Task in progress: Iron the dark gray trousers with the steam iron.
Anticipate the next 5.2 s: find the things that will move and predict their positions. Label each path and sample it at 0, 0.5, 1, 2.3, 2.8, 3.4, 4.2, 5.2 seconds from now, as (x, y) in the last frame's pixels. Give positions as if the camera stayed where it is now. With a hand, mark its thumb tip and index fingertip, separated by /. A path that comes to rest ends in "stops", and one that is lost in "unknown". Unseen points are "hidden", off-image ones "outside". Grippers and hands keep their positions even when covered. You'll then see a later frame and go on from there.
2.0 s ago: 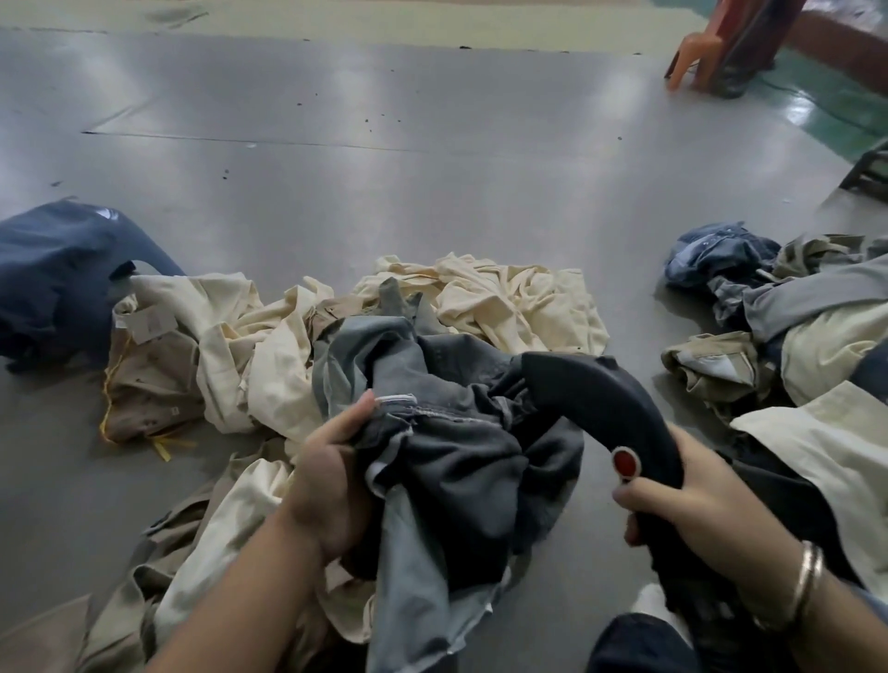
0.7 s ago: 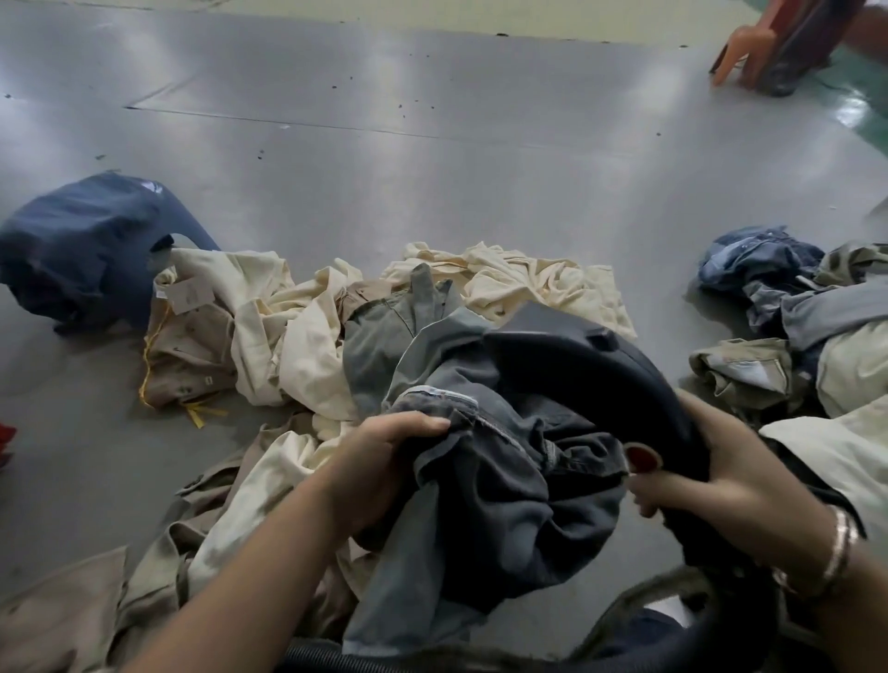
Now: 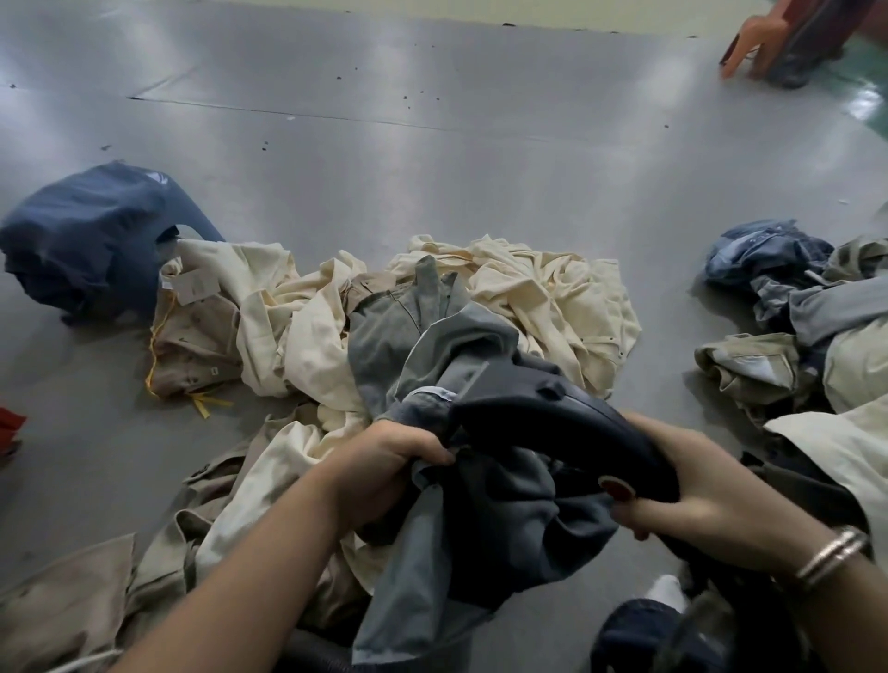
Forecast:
dark gray trousers: (479, 500) (470, 485) (489, 513) (454, 468) (413, 431) (430, 471) (450, 452) (475, 485)
black handheld steam iron with hose: (576, 427) (582, 431) (584, 427) (617, 368) (524, 397) (513, 366) (595, 371) (547, 377)
left hand: (447, 471)/(488, 453) (431, 452)/(471, 426) (463, 481)/(484, 452) (388, 434)/(392, 431) (388, 379)/(370, 402) (448, 416)/(437, 427) (402, 349)/(439, 351) (438, 399)/(485, 366)
right hand: (594, 498)/(561, 428) (606, 504)/(566, 426) (620, 511)/(575, 433) (606, 443)/(606, 392) (523, 465)/(522, 423) (510, 429)/(510, 391) (589, 451)/(585, 399) (544, 454)/(541, 394)

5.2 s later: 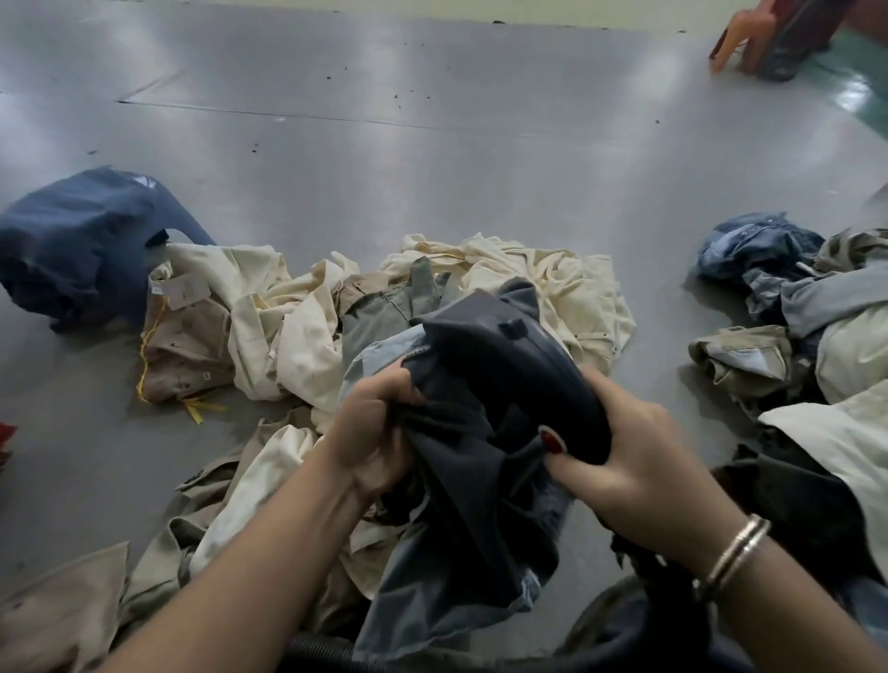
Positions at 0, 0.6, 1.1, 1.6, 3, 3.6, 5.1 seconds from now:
dark gray trousers: (465, 486) (458, 480) (449, 462) (468, 479) (499, 451) (469, 464) (470, 457)
black handheld steam iron with hose: (534, 375) (543, 419) (637, 344) (618, 366) (608, 322) (609, 384) (540, 323)
left hand: (427, 400)/(473, 365) (419, 334)/(458, 367) (444, 405)/(453, 391) (444, 441)/(465, 404) (538, 423)/(538, 418) (429, 357)/(461, 386) (496, 405)/(502, 404)
right hand: (533, 453)/(528, 393) (563, 503)/(535, 439) (623, 435)/(630, 398) (599, 439)/(603, 394) (566, 409)/(580, 351) (602, 478)/(599, 400) (516, 398)/(526, 339)

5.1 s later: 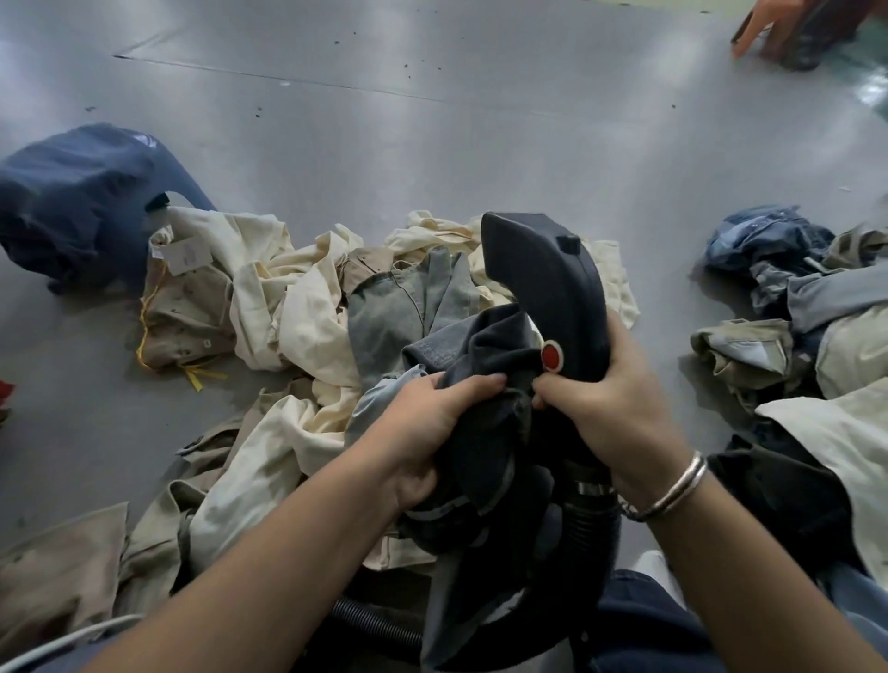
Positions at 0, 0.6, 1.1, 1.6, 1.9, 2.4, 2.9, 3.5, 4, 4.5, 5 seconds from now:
dark gray trousers: (479, 430) (469, 451) (494, 442) (487, 443) (481, 447) (495, 431) (497, 438) (510, 438) (527, 420) (531, 422) (506, 424)
black handheld steam iron with hose: (558, 298) (568, 390) (607, 349) (583, 359) (589, 400) (635, 325) (577, 348) (596, 317) (720, 275) (734, 282) (593, 341)
left hand: (507, 379)/(512, 380) (429, 320)/(446, 328) (466, 347)/(476, 345) (473, 339)/(495, 347) (456, 326)/(484, 339) (463, 331)/(491, 344) (473, 335)/(507, 347) (519, 421)/(548, 404) (523, 392)/(530, 412) (512, 349)/(534, 372) (477, 323)/(536, 356)
right hand: (528, 373)/(543, 314) (579, 475)/(557, 386) (587, 414)/(580, 352) (568, 422)/(577, 334) (598, 486)/(570, 405) (608, 367)/(616, 349) (558, 399)/(568, 320) (549, 383)/(599, 311) (643, 346)/(657, 302) (670, 334)/(680, 308) (572, 377)/(584, 344)

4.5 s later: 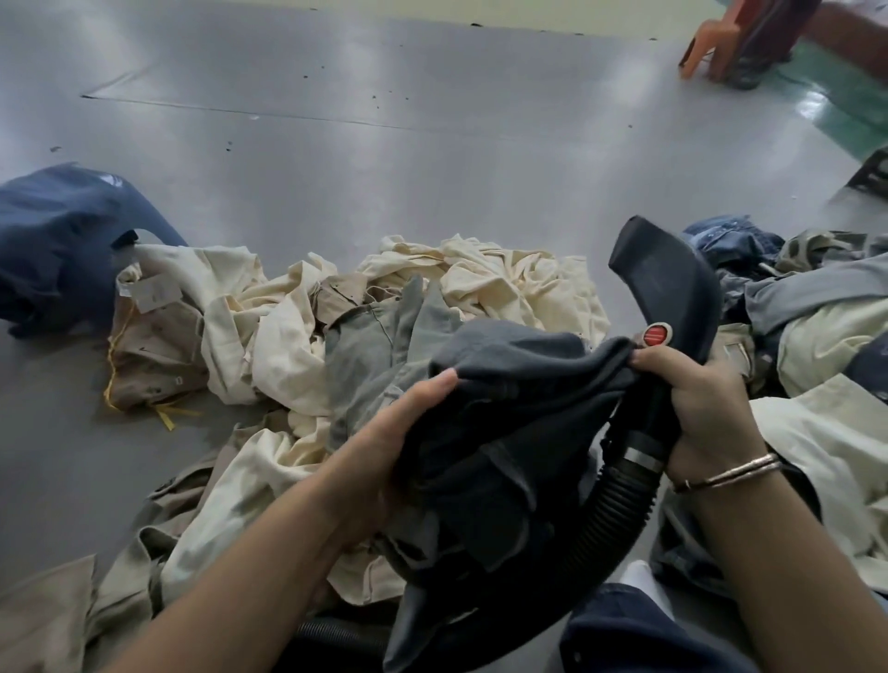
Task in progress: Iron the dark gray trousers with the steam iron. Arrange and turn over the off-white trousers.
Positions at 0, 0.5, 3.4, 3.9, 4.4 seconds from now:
dark gray trousers: (493, 444) (472, 447) hidden (818, 408) (818, 408)
black handheld steam iron with hose: (673, 298) (555, 359) hidden (481, 287) (267, 348)
left hand: (465, 376)/(492, 395) (433, 351)/(493, 379) unknown
right hand: (620, 350)/(629, 324) (537, 395)/(546, 362) unknown

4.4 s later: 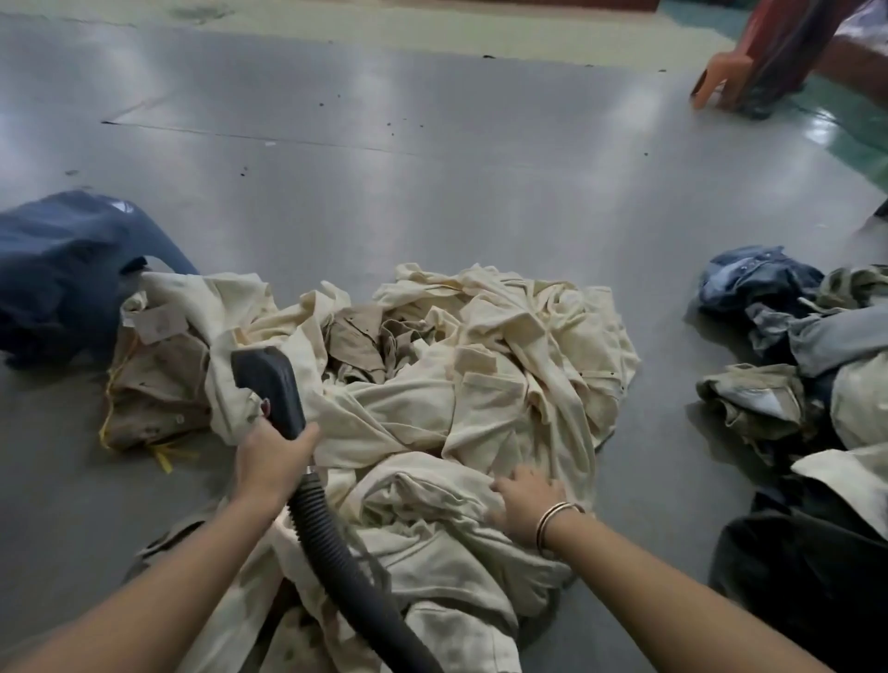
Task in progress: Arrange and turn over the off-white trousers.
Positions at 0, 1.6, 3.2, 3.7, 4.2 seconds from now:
black handheld steam iron with hose: (277, 395) (303, 503) stops
off-white trousers: (451, 541) (451, 418) (493, 554) (494, 556) (514, 567)
left hand: (316, 423)/(291, 435) (424, 438)/(453, 441) (373, 484)/(408, 503) (421, 617)/(479, 554) (498, 535)/(532, 464)
right hand: (478, 503)/(489, 482) (490, 268)/(480, 291) (588, 523)/(597, 513) (556, 518)/(570, 482) (576, 515)/(588, 534)

